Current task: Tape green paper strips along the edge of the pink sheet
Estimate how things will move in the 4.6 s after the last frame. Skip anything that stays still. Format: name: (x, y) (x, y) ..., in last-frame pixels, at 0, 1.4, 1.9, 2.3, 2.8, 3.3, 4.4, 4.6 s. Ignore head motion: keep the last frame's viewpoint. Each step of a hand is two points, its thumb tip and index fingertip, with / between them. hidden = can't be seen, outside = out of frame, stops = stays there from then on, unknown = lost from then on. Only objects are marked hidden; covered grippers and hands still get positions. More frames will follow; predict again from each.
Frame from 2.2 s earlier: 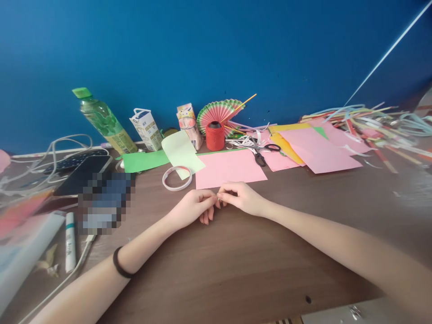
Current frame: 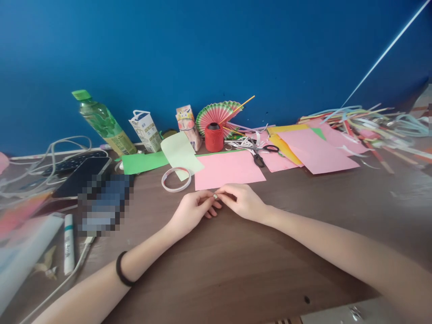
light green paper strip: (215, 196) (216, 191) (218, 185) (220, 173) (208, 198) (216, 185) (211, 200) (210, 201)
left hand: (194, 197)/(197, 201) (189, 195)/(194, 199) (191, 187)/(196, 190) (198, 173)/(199, 175) (203, 177)/(205, 183) (203, 184)/(205, 186) (201, 185)/(209, 187) (200, 186)/(208, 188)
right hand: (197, 195)/(194, 199) (215, 167)/(212, 170) (247, 146)/(243, 144) (222, 157)/(217, 156) (209, 168)/(210, 170) (219, 157)/(221, 160) (204, 182)/(201, 184) (205, 182)/(201, 185)

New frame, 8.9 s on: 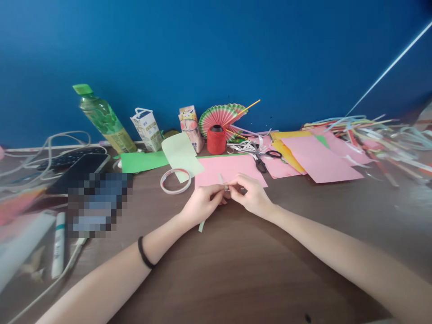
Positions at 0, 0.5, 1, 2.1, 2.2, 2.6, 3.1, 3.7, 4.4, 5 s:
light green paper strip: (210, 207) (210, 207) (210, 207) (211, 200) (212, 198) (212, 198) (211, 198) (224, 182) (226, 185) (228, 184)
left hand: (199, 192)/(208, 196) (200, 192)/(207, 196) (199, 192)/(208, 196) (197, 184)/(204, 186) (197, 183)/(203, 185) (197, 181)/(203, 184) (198, 180)/(202, 184) (201, 184)/(202, 188) (204, 186)/(204, 189) (204, 187)/(204, 192)
right hand: (208, 187)/(204, 189) (207, 188)/(203, 190) (208, 187)/(205, 190) (253, 149)/(251, 146) (254, 149)/(251, 145) (252, 152)/(252, 149) (212, 180)/(204, 173) (218, 176)/(208, 159) (205, 181)/(204, 183) (210, 178)/(207, 185)

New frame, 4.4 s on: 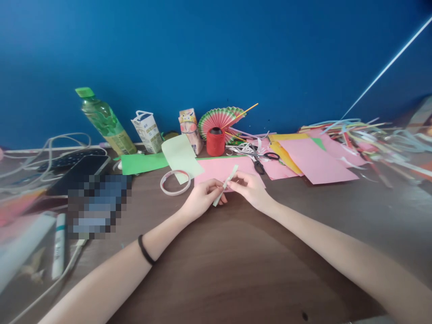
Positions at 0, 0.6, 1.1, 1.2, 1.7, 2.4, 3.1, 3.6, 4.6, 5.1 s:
light green paper strip: (225, 186) (226, 185) (226, 187) (225, 188) (226, 187) (226, 187) (226, 185) (226, 186) (232, 174) (253, 158)
left hand: (203, 187)/(203, 191) (204, 188)/(203, 193) (201, 188)/(201, 193) (201, 188)/(200, 191) (200, 188)/(199, 192) (202, 188)/(200, 192) (199, 187)/(201, 190) (199, 188)/(200, 191) (192, 184)/(192, 188) (187, 180)/(188, 184)
right hand: (204, 182)/(203, 185) (209, 179)/(206, 186) (207, 181)/(208, 186) (206, 183)/(207, 188) (204, 187)/(206, 190) (203, 187)/(207, 190) (206, 182)/(206, 189) (205, 186)/(205, 191) (220, 166)/(221, 174) (242, 149)/(239, 155)

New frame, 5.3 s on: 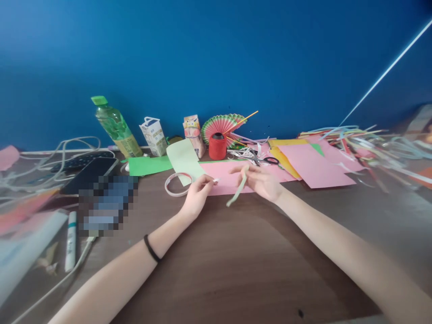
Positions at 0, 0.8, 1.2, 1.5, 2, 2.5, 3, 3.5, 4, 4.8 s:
light green paper strip: (240, 186) (263, 156) (275, 151) (265, 152) (230, 182) (222, 188) (229, 184) (227, 184) (215, 201) (228, 191)
pink sheet with green edge: (228, 178) (232, 178) (230, 183) (230, 192) (230, 195) (230, 195) (230, 195) (229, 194) (226, 201) (236, 209)
roll of white tape: (179, 184) (179, 184) (163, 187) (154, 194) stops
light green paper sheet: (185, 161) (185, 161) (177, 161) (169, 172) stops
left hand: (191, 181)/(193, 185) (187, 182)/(187, 174) (186, 191)/(180, 179) (186, 200)/(175, 189) (199, 185)/(202, 192) (196, 192)/(192, 196) (182, 190)/(180, 191) (181, 187)/(179, 189) (169, 206)/(168, 206) (180, 197)/(182, 193)
right hand: (222, 171)/(221, 175) (248, 147)/(245, 147) (261, 144)/(262, 146) (249, 146)/(250, 148) (213, 179)/(211, 178) (215, 183)/(214, 179) (223, 179)/(219, 180) (224, 167)/(222, 182) (219, 195)/(217, 194) (230, 188)/(228, 186)

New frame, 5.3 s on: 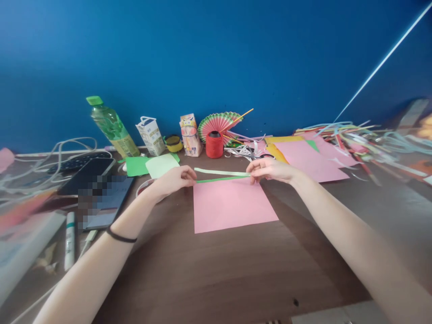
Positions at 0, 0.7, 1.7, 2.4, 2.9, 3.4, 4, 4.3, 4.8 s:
light green paper strip: (221, 173) (225, 174) (222, 183) stops
left hand: (175, 183)/(173, 179) (181, 178)/(188, 175) (175, 183)/(174, 185) stops
right hand: (227, 174)/(226, 173) (225, 171)/(222, 169) (220, 180)/(227, 181) stops

